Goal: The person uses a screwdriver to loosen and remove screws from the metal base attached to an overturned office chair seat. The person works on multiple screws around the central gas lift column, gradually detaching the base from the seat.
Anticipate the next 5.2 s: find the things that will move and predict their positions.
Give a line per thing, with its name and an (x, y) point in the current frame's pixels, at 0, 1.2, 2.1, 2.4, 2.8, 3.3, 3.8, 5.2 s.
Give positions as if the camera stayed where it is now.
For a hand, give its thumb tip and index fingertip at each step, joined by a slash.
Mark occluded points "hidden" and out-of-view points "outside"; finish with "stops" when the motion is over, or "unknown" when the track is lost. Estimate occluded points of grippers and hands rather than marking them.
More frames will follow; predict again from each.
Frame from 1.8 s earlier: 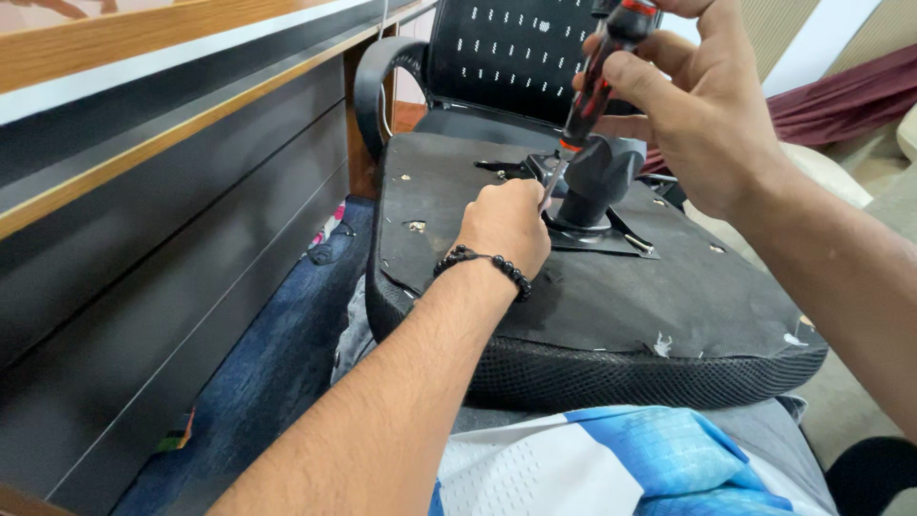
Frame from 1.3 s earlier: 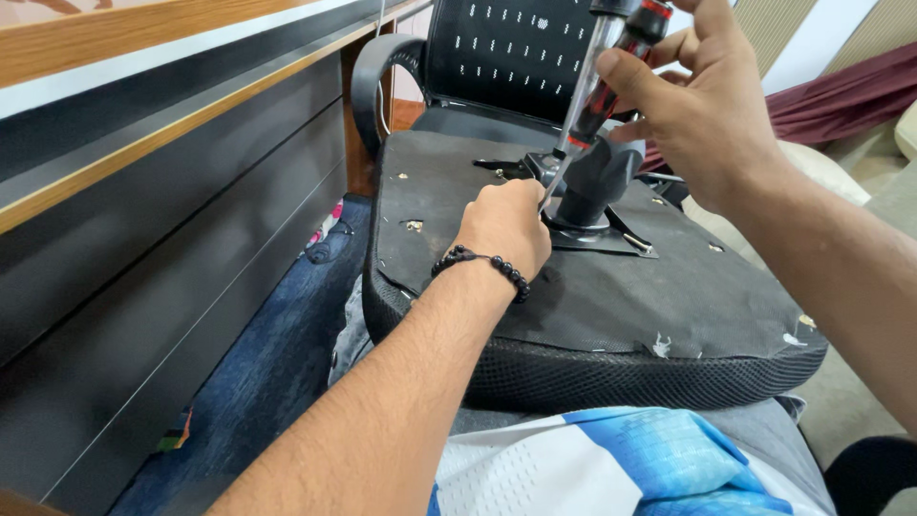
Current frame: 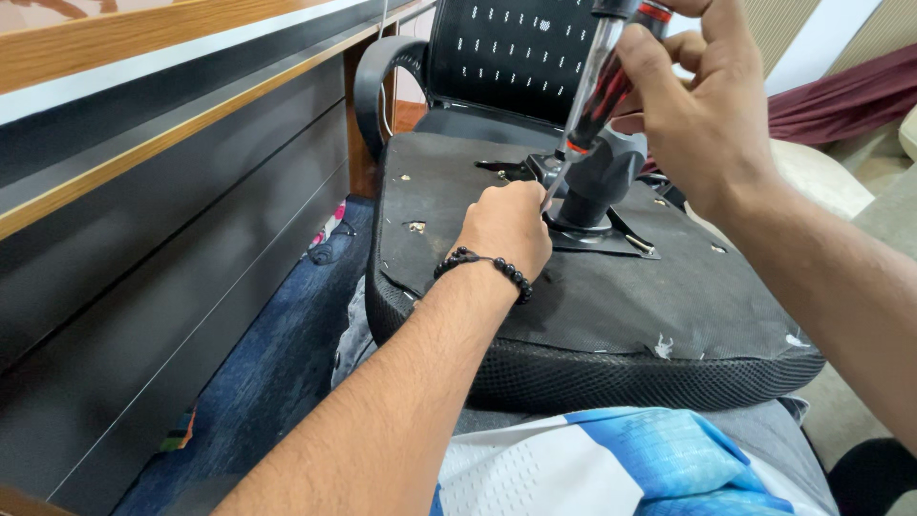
right hand: (630, 42)/outside (624, 58)/outside (590, 70)/outside (617, 65)/(660, 4) (624, 57)/outside (621, 60)/outside (631, 58)/(664, 2) (612, 62)/outside

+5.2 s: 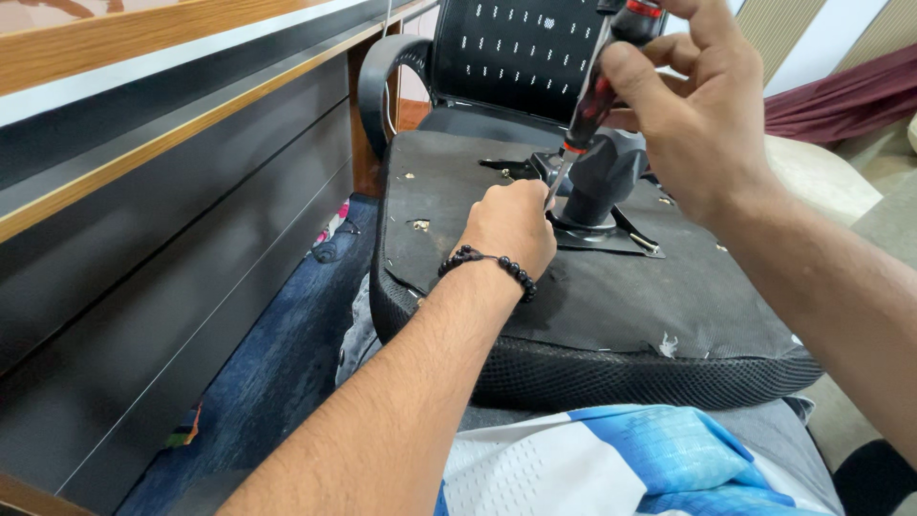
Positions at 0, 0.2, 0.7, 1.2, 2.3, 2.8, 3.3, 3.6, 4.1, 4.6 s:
left hand: (539, 214)/(544, 207) (538, 217)/(543, 208) (539, 214)/(546, 205) (539, 216)/(543, 208) (562, 200)/(549, 208) (559, 199)/(547, 209) (556, 204)/(545, 214) stops
right hand: (616, 59)/outside (619, 57)/(654, 7) (616, 57)/outside (597, 58)/outside (606, 61)/outside (618, 64)/(624, 10) (637, 66)/outside (590, 67)/outside (616, 50)/(649, 10) (625, 50)/(646, 4)

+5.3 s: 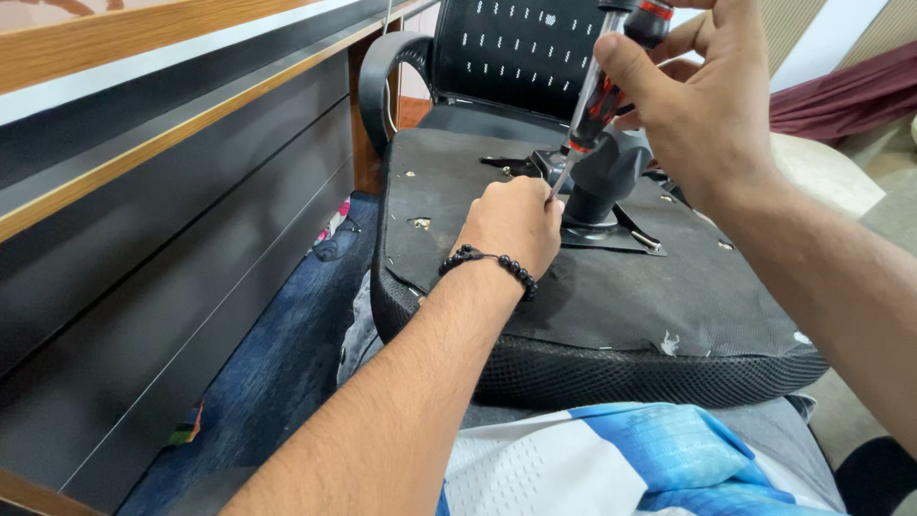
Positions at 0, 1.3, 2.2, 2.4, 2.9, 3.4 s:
right hand: (613, 49)/(663, 2) (589, 57)/outside (616, 59)/(617, 0) (599, 57)/(650, 6) (611, 50)/(656, 3) (608, 80)/outside

